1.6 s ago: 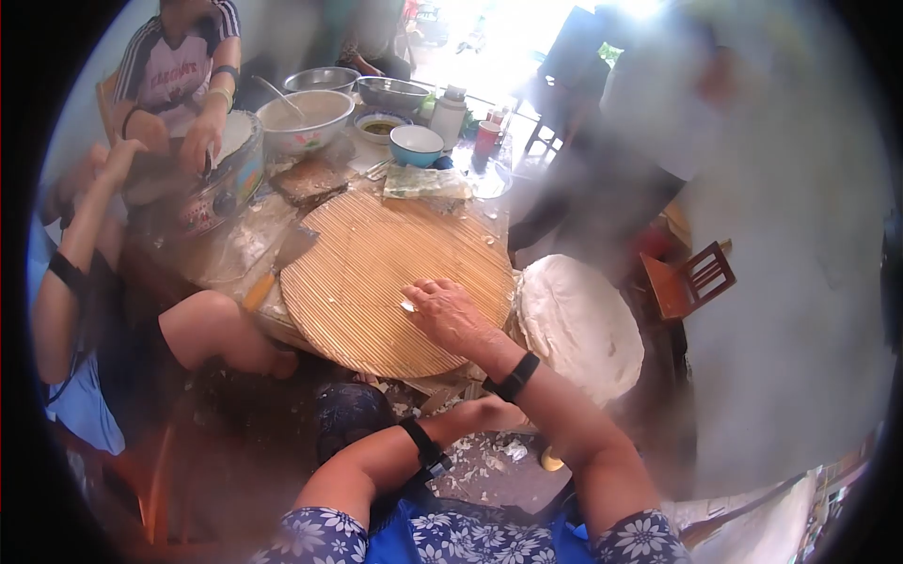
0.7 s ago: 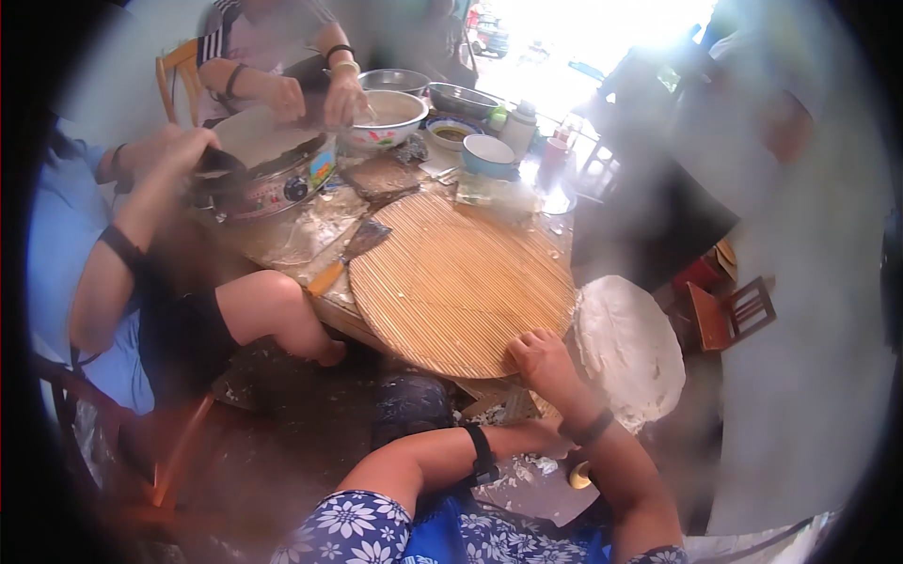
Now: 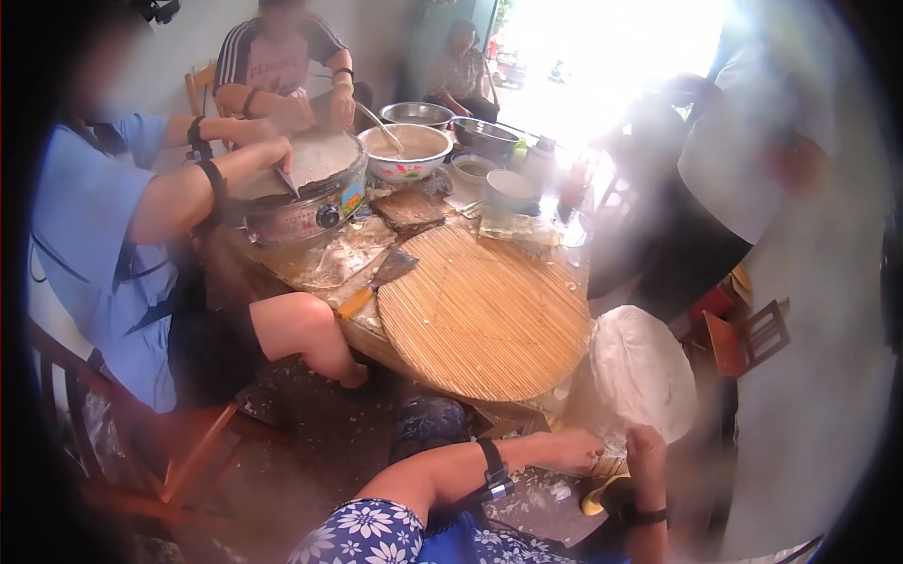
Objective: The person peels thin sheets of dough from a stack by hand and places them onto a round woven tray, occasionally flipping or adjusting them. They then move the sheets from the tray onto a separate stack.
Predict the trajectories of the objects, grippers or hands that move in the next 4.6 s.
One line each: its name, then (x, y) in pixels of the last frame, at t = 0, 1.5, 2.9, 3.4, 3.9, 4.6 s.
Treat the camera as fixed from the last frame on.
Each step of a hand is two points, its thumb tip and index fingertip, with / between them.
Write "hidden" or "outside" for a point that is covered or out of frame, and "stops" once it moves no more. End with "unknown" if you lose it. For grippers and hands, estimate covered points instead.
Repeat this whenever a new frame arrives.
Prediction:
left hand: (591, 463)/(594, 457) (609, 380)/(600, 356) (605, 378)/(595, 354) (606, 373)/(592, 352) (609, 366)/(600, 346) (625, 372)/(619, 366)
right hand: (632, 436)/(632, 433) (701, 415)/(699, 413) (699, 404)/(697, 399) stops

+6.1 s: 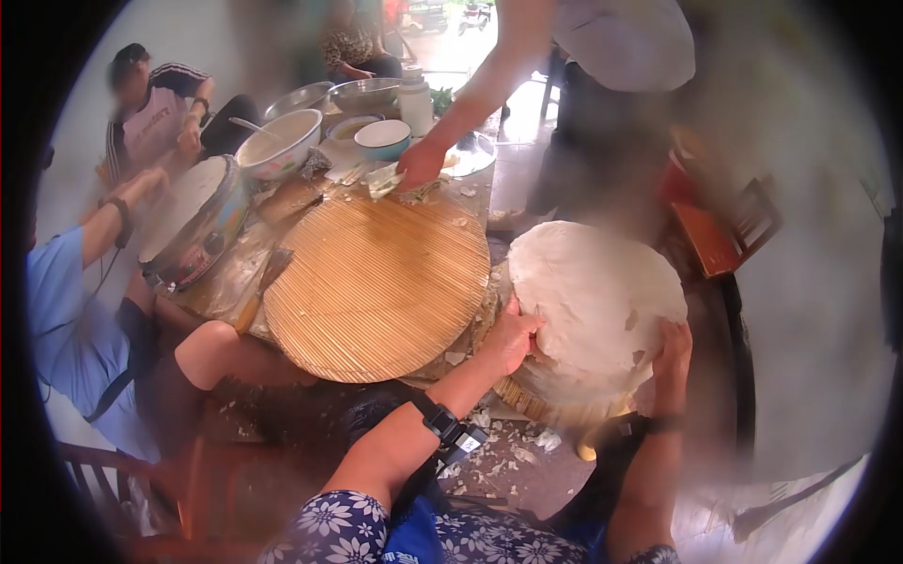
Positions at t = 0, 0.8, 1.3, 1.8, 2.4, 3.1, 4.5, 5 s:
left hand: (546, 318)/(538, 286) (532, 320)/(524, 297) (524, 341)/(520, 320) (492, 328)/(500, 321) (457, 303)/(462, 299) (443, 306)/(451, 296) (443, 295)/(451, 287) (414, 284)/(424, 277)
right hand: (664, 324)/(663, 307) (663, 327)/(663, 311) (548, 325)/(547, 296) (408, 299)/(405, 260) (427, 277)/(430, 262) (472, 282)/(488, 243) (550, 350)/(557, 336) (498, 320)/(502, 299)

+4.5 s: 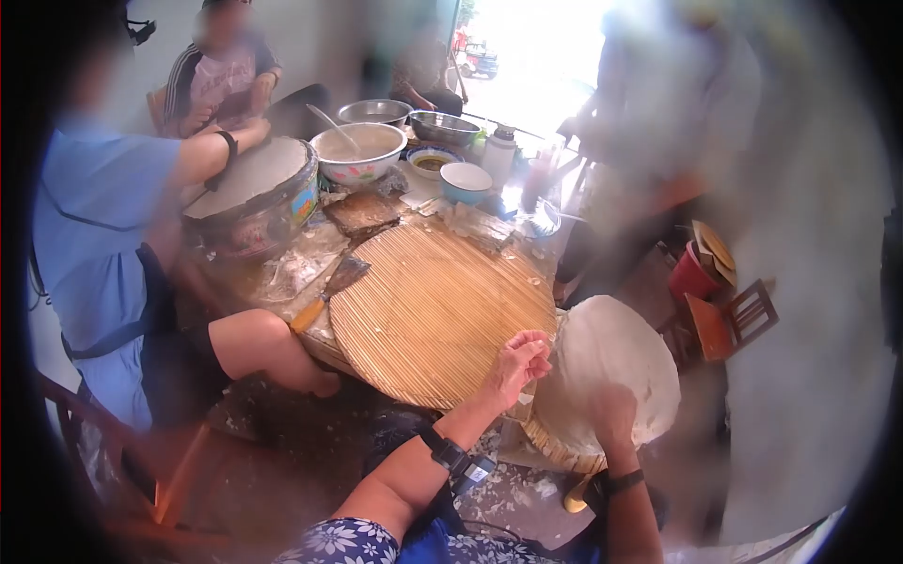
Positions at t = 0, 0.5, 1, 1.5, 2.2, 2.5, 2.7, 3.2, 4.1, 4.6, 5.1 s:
left hand: (540, 343)/(544, 338) (517, 329)/(522, 324) (520, 327)/(524, 322) (526, 332)/(529, 325) (527, 333)/(531, 327) (529, 334)/(533, 327) (530, 335)/(534, 327) (532, 336)/(537, 330) (583, 373)/(568, 352) (580, 371)/(565, 355) (579, 376)/(565, 359)
right hand: (595, 401)/(602, 391) (567, 371)/(572, 355) (542, 351)/(548, 341) (539, 358)/(547, 345) (539, 361)/(549, 346) (537, 363)/(549, 347) (538, 362)/(553, 348) (571, 372)/(580, 359) (685, 401)/(684, 399) (680, 393)/(680, 394) (694, 379)/(692, 376)

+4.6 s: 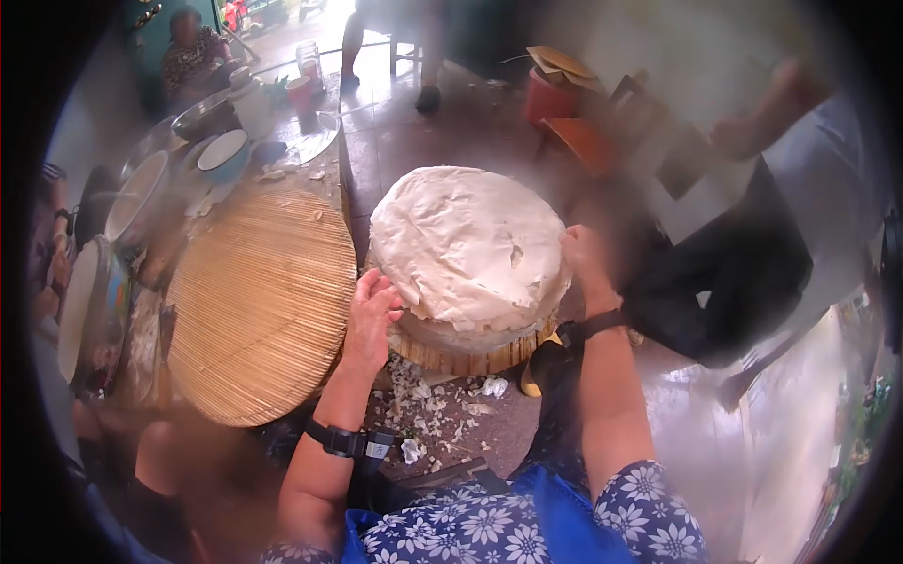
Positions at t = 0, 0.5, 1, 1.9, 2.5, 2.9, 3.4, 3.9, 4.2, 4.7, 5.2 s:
thin white dough sheet with torn holes: (468, 243) (472, 234) (472, 245) (484, 214) (460, 219) (359, 157) (253, 291) stops
left hand: (392, 288)/(378, 271) (401, 290)/(385, 274) (394, 291)/(378, 277) (404, 287)/(381, 270) (395, 288)/(384, 276) (316, 280)/(337, 266) (173, 332)/(162, 326) (178, 325)/(162, 321) (206, 309)/(189, 296) (304, 300)/(289, 277) (366, 293)/(361, 265)
right hand: (564, 237)/(567, 236) (571, 215)/(567, 212) (565, 228)/(559, 217) (582, 213)/(577, 196) (513, 128)/(500, 115) (282, 25)/(290, 30) (313, 274)/(309, 270) (321, 282)/(324, 271) (321, 285)/(321, 271) (470, 245)/(472, 239) (571, 247)/(569, 244)

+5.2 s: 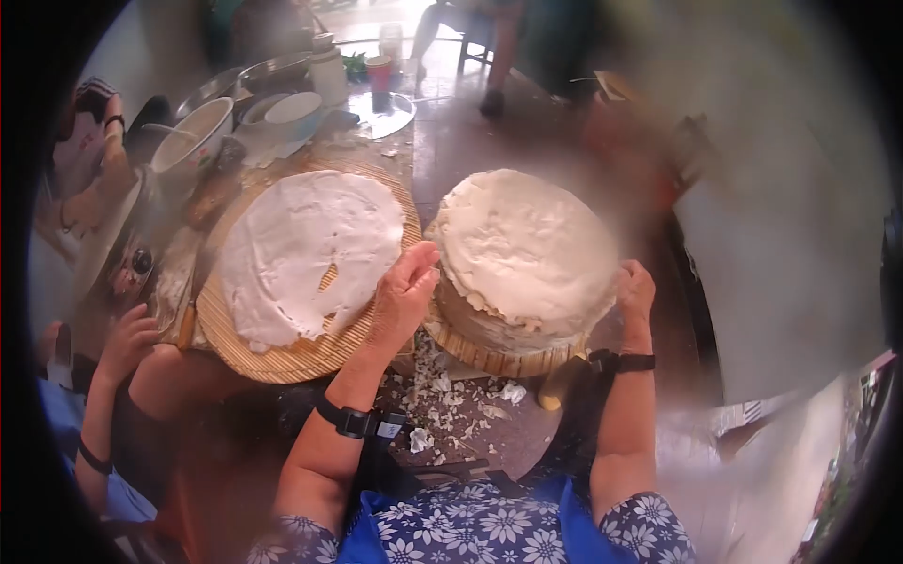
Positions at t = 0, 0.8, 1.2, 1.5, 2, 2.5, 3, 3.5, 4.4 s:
thin cream dough sheet with ragged edge: (525, 243) (524, 247) (528, 244) (529, 246) (536, 238) (542, 235) (535, 245) (506, 194) (292, 260)
left hand: (433, 273)/(431, 246) (455, 270)/(444, 257) (457, 265)/(445, 247) (471, 261)/(461, 248) (494, 261)/(488, 255) (495, 261)/(488, 254) (495, 267)/(481, 242) (435, 244)/(421, 212) (214, 299)/(203, 289)
right hand: (622, 269)/(620, 267) (607, 269)/(612, 272) (606, 274)/(611, 276) (607, 276)/(612, 277) (621, 265)/(619, 274) (630, 255)/(623, 264) (616, 255)/(615, 241) (607, 229)/(610, 203) (373, 259)/(369, 238)

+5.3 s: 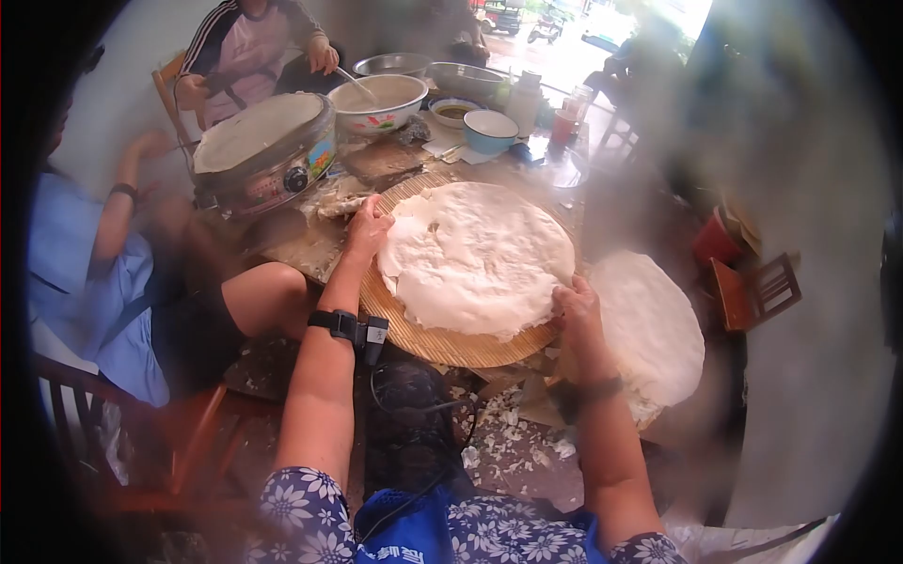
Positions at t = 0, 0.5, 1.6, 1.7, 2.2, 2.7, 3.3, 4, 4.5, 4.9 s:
thin cream dough sheet with ragged edge: (477, 257) (478, 258) (458, 256) stops
thin smooth round dough sheet: (645, 326) (645, 326) (645, 326) (645, 326) (646, 328) (646, 324) (649, 322) (646, 322) (650, 316) (626, 272)
left hand: (390, 221)/(379, 200) (413, 250)/(402, 224) (601, 363)/(598, 330) (604, 356)/(595, 327) (599, 346)/(588, 323) (610, 329)/(608, 322) (628, 328)/(627, 325) (614, 332)/(613, 321) (622, 320)/(615, 303) (584, 298)/(576, 270)
right hand: (557, 288)/(557, 272) (571, 293)/(578, 280) (715, 380)/(710, 379) (709, 380)/(704, 381) (710, 370)/(710, 372) (708, 370)/(708, 371) (709, 366)/(706, 373) (707, 359)/(709, 356) (707, 355)/(711, 344) (696, 333)/(702, 317)

